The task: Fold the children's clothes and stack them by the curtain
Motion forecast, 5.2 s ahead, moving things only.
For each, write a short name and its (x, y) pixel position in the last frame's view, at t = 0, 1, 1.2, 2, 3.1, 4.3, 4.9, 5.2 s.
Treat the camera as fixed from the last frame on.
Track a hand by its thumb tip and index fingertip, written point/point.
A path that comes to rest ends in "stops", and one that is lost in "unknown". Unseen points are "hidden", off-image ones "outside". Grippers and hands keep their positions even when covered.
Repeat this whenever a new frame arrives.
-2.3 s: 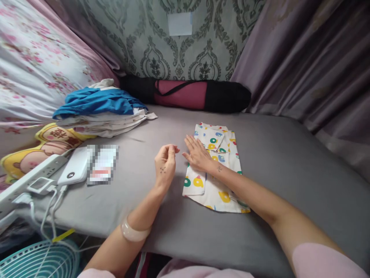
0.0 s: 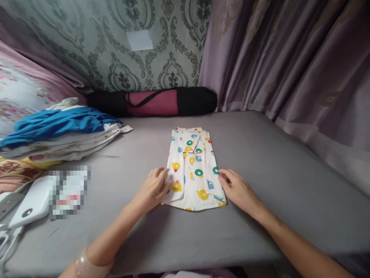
white shirt with colorful letter print: (193, 167) (193, 166) (192, 167) (193, 152) stops
left hand: (171, 183)/(172, 172) (163, 187)/(173, 182) (163, 185)/(173, 179) (171, 164)/(175, 165) (177, 167)/(183, 159) (155, 161)/(161, 153) (160, 162)/(166, 157) (164, 160)/(169, 157)
right hand: (221, 178)/(216, 173) (227, 189)/(215, 177) (224, 186)/(212, 176) (217, 164)/(209, 165) (195, 165)/(190, 153) (183, 163)/(181, 154) (166, 165)/(166, 155) (184, 161)/(182, 150)

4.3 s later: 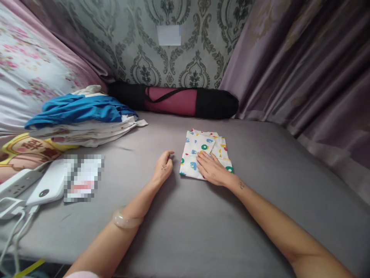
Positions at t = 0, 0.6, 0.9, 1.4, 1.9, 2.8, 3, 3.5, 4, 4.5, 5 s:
white shirt with colorful letter print: (206, 156) (206, 156) (206, 156) (206, 156) (206, 156) (208, 155) (208, 155) (213, 181) (216, 173) (209, 169) (209, 168)
left hand: (168, 160)/(174, 153) (173, 163)/(179, 158) (178, 162)/(183, 159) (193, 179)/(194, 166) (190, 177)/(193, 169) (179, 170)/(191, 165) (176, 170)/(192, 164) (181, 200)/(191, 198) (190, 168)/(190, 171) (190, 155)/(188, 153) (188, 161)/(192, 157)
right hand: (197, 168)/(194, 158) (180, 168)/(179, 156) (200, 166)/(198, 154) (213, 165)/(217, 153) (237, 167)/(234, 165) (235, 177)/(220, 166) (237, 177)/(221, 170) (247, 206)/(236, 206) (238, 170)/(230, 168) (230, 163)/(230, 155) (232, 167)/(226, 161)

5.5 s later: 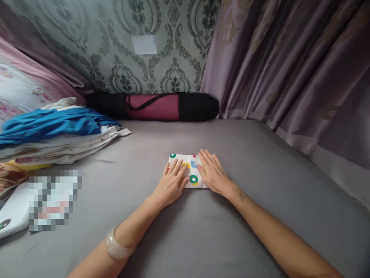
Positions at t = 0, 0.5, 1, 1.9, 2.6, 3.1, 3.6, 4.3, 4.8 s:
white shirt with colorful letter print: (193, 171) (193, 171) (193, 171) (193, 171) (194, 171) (195, 173) (195, 173) (197, 171) (195, 161)
left hand: (188, 178)/(188, 166) (182, 174)/(183, 166) (165, 165)/(170, 159) (165, 164)/(171, 158) (179, 168)/(183, 165) (175, 161)/(171, 161) (176, 162)/(173, 163) (180, 159)/(176, 154) (167, 166)/(178, 159)
right hand: (199, 167)/(200, 155) (198, 165)/(200, 156) (184, 168)/(186, 158) (172, 164)/(172, 155) (208, 160)/(207, 156) (214, 159)/(216, 159) (213, 160)/(214, 158) (210, 161)/(213, 156) (227, 170)/(216, 163)

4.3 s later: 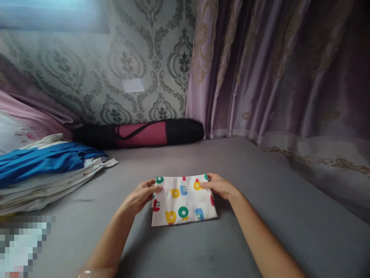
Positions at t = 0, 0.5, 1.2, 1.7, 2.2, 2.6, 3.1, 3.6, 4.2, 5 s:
white shirt with colorful letter print: (183, 200) (180, 189) (177, 193) (179, 193) stops
left hand: (165, 188)/(162, 183) (150, 198)/(163, 189) (155, 194)/(160, 191) (149, 193)/(155, 188) (144, 190)/(148, 187) (141, 186)/(147, 183) (160, 192)/(161, 193) (157, 190)/(154, 193) (160, 195)/(153, 202) (163, 190)/(158, 190)
right hand: (197, 186)/(200, 180) (214, 194)/(203, 188) (185, 188)/(189, 177) (170, 187)/(174, 173) (167, 188)/(169, 176) (148, 199)/(154, 184) (185, 187)/(188, 175) (206, 176)/(206, 181) (201, 185)/(206, 191) (198, 184)/(201, 183)

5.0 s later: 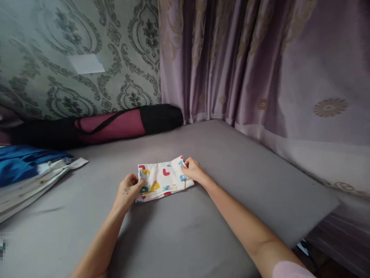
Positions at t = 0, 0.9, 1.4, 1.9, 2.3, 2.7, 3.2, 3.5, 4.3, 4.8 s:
white shirt with colorful letter print: (164, 179) (205, 151) (217, 144) (230, 137) stops
left hand: (146, 180)/(141, 181) (190, 161)/(192, 152) (191, 161)/(189, 155) (192, 161)/(189, 154) (191, 161)/(189, 154) (192, 161)/(189, 154) (191, 161)/(188, 154) (191, 161)/(188, 154) (191, 160)/(189, 154) (188, 160)/(185, 159)
right hand: (182, 167)/(184, 166) (221, 151)/(216, 143) (232, 143)/(226, 138) (244, 135)/(237, 131) (241, 133)/(238, 131) (221, 136)/(224, 134) (215, 142)/(217, 139) (221, 142)/(218, 143) (215, 140)/(217, 136) (194, 150)/(194, 145)

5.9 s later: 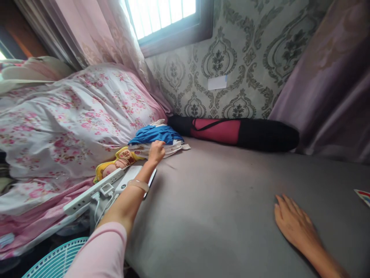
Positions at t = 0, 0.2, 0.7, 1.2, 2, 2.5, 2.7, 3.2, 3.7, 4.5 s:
blue T-shirt with white lettering: (156, 134) (156, 134) (161, 134) (189, 132) (243, 195) (245, 194) (265, 200) (262, 214) (266, 208) (277, 197)
left hand: (162, 148)/(166, 144) (148, 145)/(150, 138) (146, 135)/(147, 135) (188, 109)/(188, 114) (250, 160)/(247, 169) (246, 173)/(246, 162) (256, 173)/(259, 171) (279, 194)/(281, 197) (254, 196)/(248, 181) (239, 167)/(238, 170)
right hand: (278, 208)/(278, 198) (277, 207)/(278, 198) (278, 207)/(278, 198) (277, 207)/(276, 198) (251, 214)/(272, 183) (300, 196)/(286, 182) (350, 205)/(329, 196) (281, 195)/(270, 183) (297, 179)/(294, 180) (348, 183)/(346, 183)

